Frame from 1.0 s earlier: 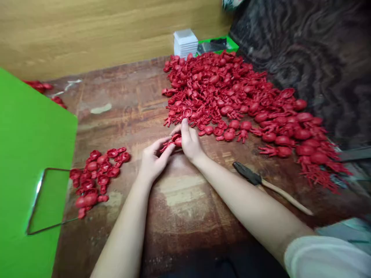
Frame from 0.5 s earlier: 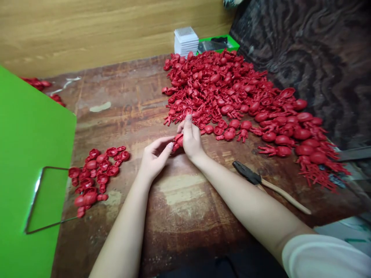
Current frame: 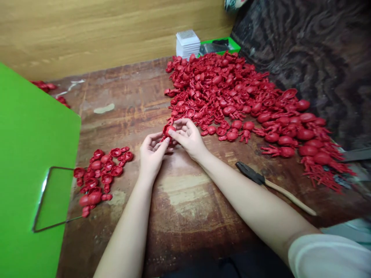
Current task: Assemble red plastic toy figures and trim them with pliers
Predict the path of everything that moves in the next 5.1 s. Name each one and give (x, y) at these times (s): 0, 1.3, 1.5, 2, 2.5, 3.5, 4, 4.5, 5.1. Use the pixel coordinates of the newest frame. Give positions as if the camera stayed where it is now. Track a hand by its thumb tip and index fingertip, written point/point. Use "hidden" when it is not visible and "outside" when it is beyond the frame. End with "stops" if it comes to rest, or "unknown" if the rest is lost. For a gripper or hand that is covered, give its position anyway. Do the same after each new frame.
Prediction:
red plastic toy figure body: (170, 133) (170, 134) (170, 135) (168, 136) (168, 137) (168, 138) (166, 138) (179, 143) (180, 146)
red plastic toy half shell: (166, 133) (164, 131) (164, 132) (162, 133) (163, 133) (163, 134) (165, 135) (182, 141) (182, 143)
left hand: (172, 138)/(164, 135) (167, 137)/(166, 132) (168, 138)/(166, 134) (167, 137)/(164, 135) (166, 137)/(165, 135) (168, 136)/(165, 135) (175, 143)/(170, 134) (182, 150)/(178, 145) (186, 151)/(184, 149)
right hand: (170, 131)/(176, 125) (173, 127)/(168, 124) (173, 128)/(168, 124) (170, 131)/(167, 126) (171, 131)/(166, 126) (169, 132)/(166, 128) (167, 135)/(164, 131) (195, 117)/(179, 139) (187, 119)/(181, 144)

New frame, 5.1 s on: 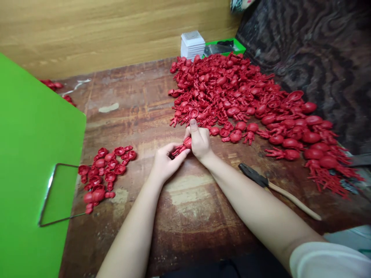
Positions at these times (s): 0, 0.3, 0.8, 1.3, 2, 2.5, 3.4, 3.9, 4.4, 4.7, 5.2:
red plastic toy figure body: (184, 146) (181, 143) (184, 147) (183, 142) (171, 144) (169, 142) (174, 134) (175, 139) outside hidden hidden
red plastic toy half shell: (185, 143) (183, 140) (185, 143) (185, 139) (171, 147) (168, 144) (171, 137) (173, 141) outside hidden hidden
left hand: (190, 151)/(187, 149) (187, 147)/(184, 142) (188, 152)/(187, 149) (187, 147)/(185, 147) (169, 138)/(168, 139) (178, 143)/(176, 133) (178, 143)/(171, 131) (179, 145)/(173, 135) outside/(102, 250) unknown
right hand: (192, 119)/(184, 144) (197, 118)/(183, 141) (200, 118)/(188, 143) (199, 118)/(182, 142) (167, 136)/(168, 143) (165, 144)/(161, 144) (180, 125)/(171, 123) (176, 129)/(173, 124) unknown

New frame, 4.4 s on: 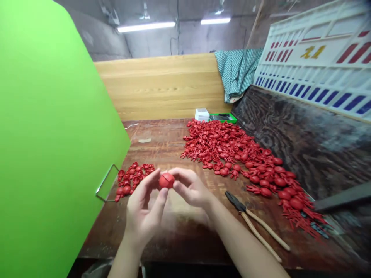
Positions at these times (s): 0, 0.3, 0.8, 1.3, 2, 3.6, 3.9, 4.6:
red plastic toy figure body: (169, 181) outside outside outside hidden outside outside outside
red plastic toy half shell: (164, 181) outside outside outside outside outside outside outside
left hand: (165, 188)/(160, 170) outside/(177, 270) outside outside unknown
right hand: (171, 187)/(161, 183) outside/(186, 258) unknown

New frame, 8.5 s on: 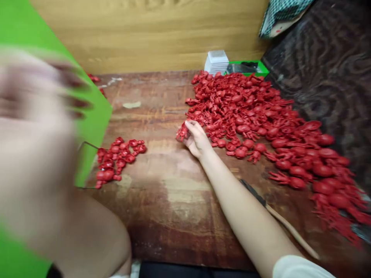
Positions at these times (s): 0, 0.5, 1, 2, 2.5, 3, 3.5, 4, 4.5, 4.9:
red plastic toy figure body: (183, 132) (184, 130) (187, 124) (182, 126) (185, 125) (185, 126) (184, 127) stops
red plastic toy half shell: hidden (146, 144) (167, 125) (177, 121) (178, 122) stops
right hand: (186, 117)/(189, 122) (183, 113)/(181, 119) (186, 115)/(184, 113) (181, 120)/(184, 117) (186, 117)/(183, 116) (184, 119)/(182, 116) (182, 120)/(181, 117) (179, 125)/(180, 120) stops

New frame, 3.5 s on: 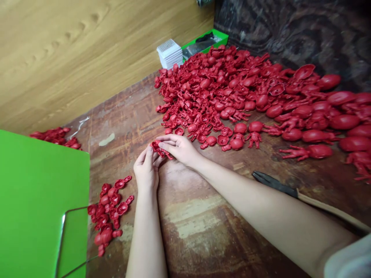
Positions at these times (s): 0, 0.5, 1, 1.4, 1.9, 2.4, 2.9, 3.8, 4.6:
red plastic toy figure body: (163, 150) (162, 152) (161, 153) (160, 153) (161, 154) (163, 150) (164, 150) (179, 153) (176, 147)
red plastic toy half shell: (155, 147) (155, 147) (157, 148) (156, 148) (159, 150) (160, 147) (161, 146) (179, 149) (175, 146)
left hand: (152, 146)/(154, 146) (156, 148)/(154, 144) (159, 150)/(159, 144) (157, 152)/(159, 148) (158, 152)/(159, 155) (159, 150)/(161, 151) (160, 151)/(162, 147) (183, 160)/(180, 151) (173, 154)/(174, 144)
right hand: (156, 146)/(155, 140) (156, 152)/(156, 143) (156, 148)/(153, 140) (156, 151)/(153, 142) (158, 158)/(153, 142) (162, 154)/(154, 134) (162, 151)/(156, 136) (181, 131)/(177, 148) (175, 130)/(176, 139)

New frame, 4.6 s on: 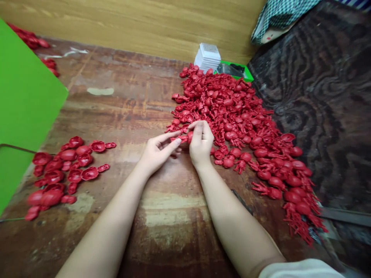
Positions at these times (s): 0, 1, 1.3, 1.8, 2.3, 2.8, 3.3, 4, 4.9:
red plastic toy figure body: (187, 137) (166, 136) (167, 135) (170, 137) (172, 138) (176, 136) (171, 140) (166, 138) (168, 139)
red plastic toy half shell: (187, 136) (164, 138) (166, 137) (168, 140) (168, 140) (174, 138) (169, 142) (165, 134) (167, 137)
left hand: (183, 142)/(182, 133) (182, 139)/(178, 133) (179, 137)/(176, 128) (178, 143)/(174, 134) (175, 144)/(175, 140) (180, 144)/(175, 147) (177, 144)/(172, 141) (172, 137)/(165, 128) (173, 145)/(170, 125)
right hand: (201, 121)/(188, 130) (167, 132)/(161, 143) (171, 130)/(163, 137) (173, 134)/(169, 129) (176, 133)/(170, 131) (181, 127)/(172, 131) (174, 131)/(166, 131) (170, 137)/(164, 130) (168, 138)/(159, 134)

